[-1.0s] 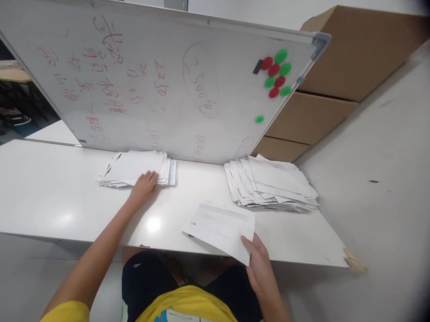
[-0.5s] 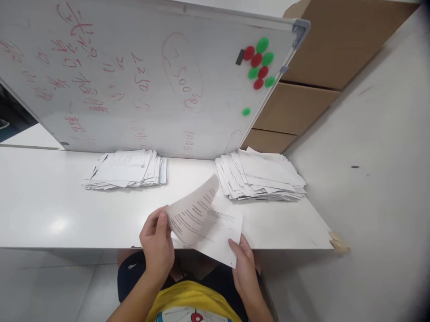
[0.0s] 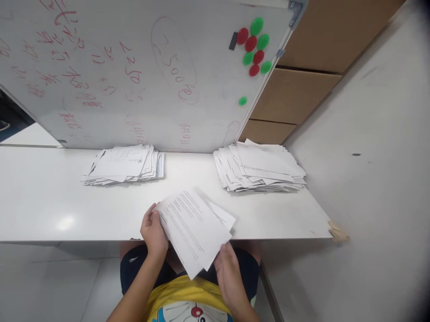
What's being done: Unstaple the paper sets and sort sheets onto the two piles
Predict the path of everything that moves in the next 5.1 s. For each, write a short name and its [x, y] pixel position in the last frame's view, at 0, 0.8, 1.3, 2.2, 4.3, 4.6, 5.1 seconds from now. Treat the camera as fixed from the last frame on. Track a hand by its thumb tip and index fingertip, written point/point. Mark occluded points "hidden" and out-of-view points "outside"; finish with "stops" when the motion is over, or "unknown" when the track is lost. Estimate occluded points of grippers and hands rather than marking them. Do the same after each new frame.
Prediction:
black stapler: hidden [199, 222] [199, 222] [200, 218] [194, 214] stops
paper set with dense text: [195, 229] [217, 210] [220, 198] [253, 218] [265, 155] [262, 158] [265, 157]
paper set with printed form: [121, 163] [121, 163] [121, 163] [121, 163] [121, 163] [121, 163] [112, 164]
left hand: [157, 210]/[155, 205] [171, 199]/[187, 187] [185, 193]/[185, 192] [204, 222]/[210, 211] [195, 217]/[208, 208] [199, 222]/[212, 211] [135, 176]/[126, 168]
right hand: [223, 239]/[217, 226] [243, 206]/[239, 203] [247, 203]/[250, 201] [273, 218]/[270, 213] [286, 153]/[283, 151] [283, 157]/[285, 154] [269, 213]/[275, 206]

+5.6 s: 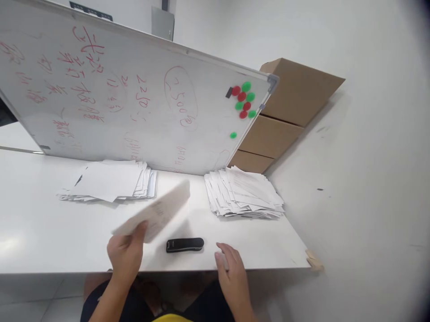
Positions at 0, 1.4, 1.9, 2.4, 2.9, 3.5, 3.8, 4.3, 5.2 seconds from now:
black stapler: [185, 244] [185, 244] [186, 242] [189, 241] [192, 240] [187, 236] [186, 241] [184, 247] [184, 247]
paper set with printed form: [153, 213] [247, 238] [233, 260] [226, 262] [225, 262] [235, 245] [255, 189] stops
paper set with black edge marks: [104, 180] [104, 180] [104, 180] [104, 180] [104, 180] [104, 180] [104, 180] [106, 183] [153, 214]
left hand: [145, 221]/[144, 215] [222, 246]/[223, 233] [195, 248]/[199, 239] [193, 245]/[195, 238] [198, 247]/[203, 236] [187, 242]/[202, 230] [189, 245]/[201, 233] [126, 202]/[125, 188] [161, 232]/[176, 222]
right hand: [220, 255]/[218, 247] [264, 246]/[265, 238] [258, 256]/[256, 249] [253, 262]/[253, 251] [250, 262]/[253, 248] [266, 233]/[264, 224] [274, 194]/[276, 188] unknown

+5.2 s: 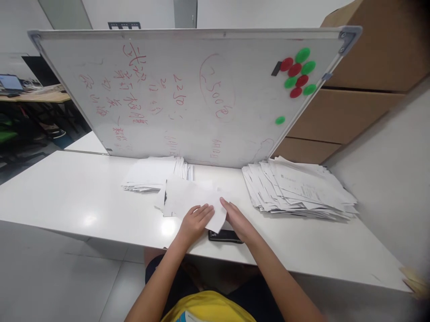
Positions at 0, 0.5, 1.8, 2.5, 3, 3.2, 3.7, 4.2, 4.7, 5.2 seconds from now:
paper set with black edge marks: [193, 201] [205, 199] [262, 225] [241, 222] [239, 226] [245, 225] [260, 232] [275, 248] [287, 252] [282, 262]
thin bunch of loose white sheets: [185, 199] [189, 199] [163, 210] stops
left hand: [203, 218]/[217, 210] [175, 207]/[165, 195] [224, 225]/[224, 223] [229, 227]/[226, 220] [220, 227]/[217, 221] [220, 230]/[218, 226] [239, 243]/[249, 242] [248, 254]/[260, 247] [241, 245]/[246, 231] [236, 233]/[242, 224]
right hand: [217, 200]/[210, 197] [232, 195]/[229, 190] [244, 268]/[237, 248] [278, 230]/[283, 212] [283, 228]/[276, 219] [292, 232]/[287, 225] [293, 240]/[299, 231] [306, 249]/[311, 238] [324, 263]/[324, 261] [320, 268]/[320, 268]

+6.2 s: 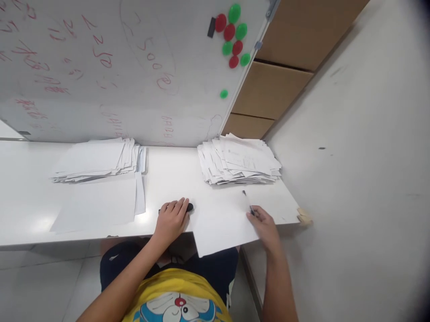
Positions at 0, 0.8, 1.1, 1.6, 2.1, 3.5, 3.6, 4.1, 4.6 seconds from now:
paper set with black edge marks: [222, 223] [246, 157] stops
blank white paper set: hidden hidden [95, 207] [91, 232] [104, 208] [204, 221] [206, 224] [221, 215] [223, 225]
left hand: [186, 213]/[191, 200] [186, 218]/[188, 203] [134, 225]/[129, 206] [100, 242]/[103, 246] [78, 234]/[88, 226] [170, 222]/[175, 217] [172, 225]/[178, 220] [182, 210]/[184, 202] [185, 214]/[187, 205]
right hand: [248, 214]/[250, 211] [287, 172]/[300, 161] [307, 255]/[312, 249] [174, 249]/[166, 250] [134, 263]/[135, 231] [224, 223]/[227, 225] [225, 225]/[227, 226] [240, 217]/[240, 211] [239, 228]/[239, 221]

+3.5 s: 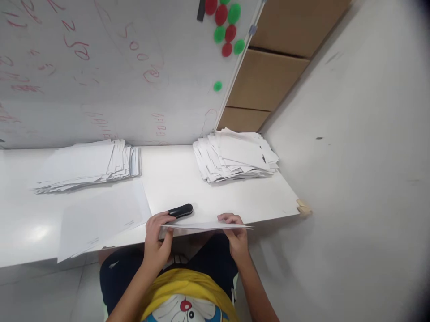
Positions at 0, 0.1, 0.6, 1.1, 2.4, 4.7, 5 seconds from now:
black stapler: [175, 213] [175, 213] [173, 213] [179, 216] [175, 219] [168, 222] [168, 222]
blank white paper set: [205, 226] [207, 231] [221, 216] [224, 227] [219, 226] [241, 153] [241, 153]
white paper set with sparse print: [101, 221] [101, 221] [101, 221] [101, 221] [101, 221] [7, 257] outside
left hand: [168, 230]/[173, 224] [170, 233]/[177, 227] [181, 215]/[182, 206] [184, 219]/[185, 209] [192, 227]/[198, 213] [8, 273]/outside outside
right hand: [226, 225]/[228, 227] [227, 227]/[229, 227] [241, 217]/[240, 209] [241, 227]/[240, 220] [237, 215]/[234, 218] [123, 235]/[125, 230] [130, 223]/[129, 229]

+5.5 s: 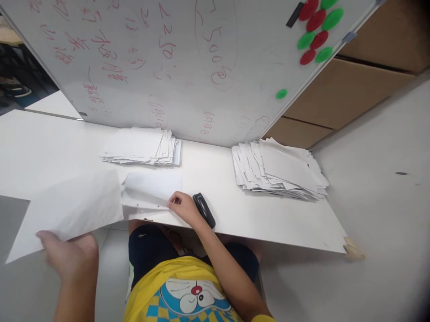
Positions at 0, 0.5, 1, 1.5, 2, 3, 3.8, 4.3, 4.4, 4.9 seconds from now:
black stapler: [204, 210] [204, 210] [204, 210] [204, 210] [204, 210] [204, 205] [204, 203] [203, 204] [204, 204] [201, 201]
white paper set with sparse print: [71, 210] [122, 208] [200, 204] [249, 195] [265, 210] [263, 221] [254, 227] [239, 227] [240, 226] [251, 223]
left hand: [43, 224]/[68, 198] [150, 222]/[163, 226] [184, 213]/[176, 199] [215, 200]/[208, 189] [227, 209]/[225, 201] [210, 205]/[206, 202] [208, 199]/[204, 203] [207, 199]/[203, 203] [208, 200]/[204, 203] [205, 198]/[203, 199]
right hand: [171, 200]/[170, 205] [147, 250]/[141, 251] [239, 226]/[231, 218] [258, 228]/[251, 221] [290, 211]/[287, 206] [286, 232]/[277, 222] [277, 238]/[270, 230] [262, 234]/[255, 227] [262, 234]/[255, 227] [277, 226]/[268, 220]

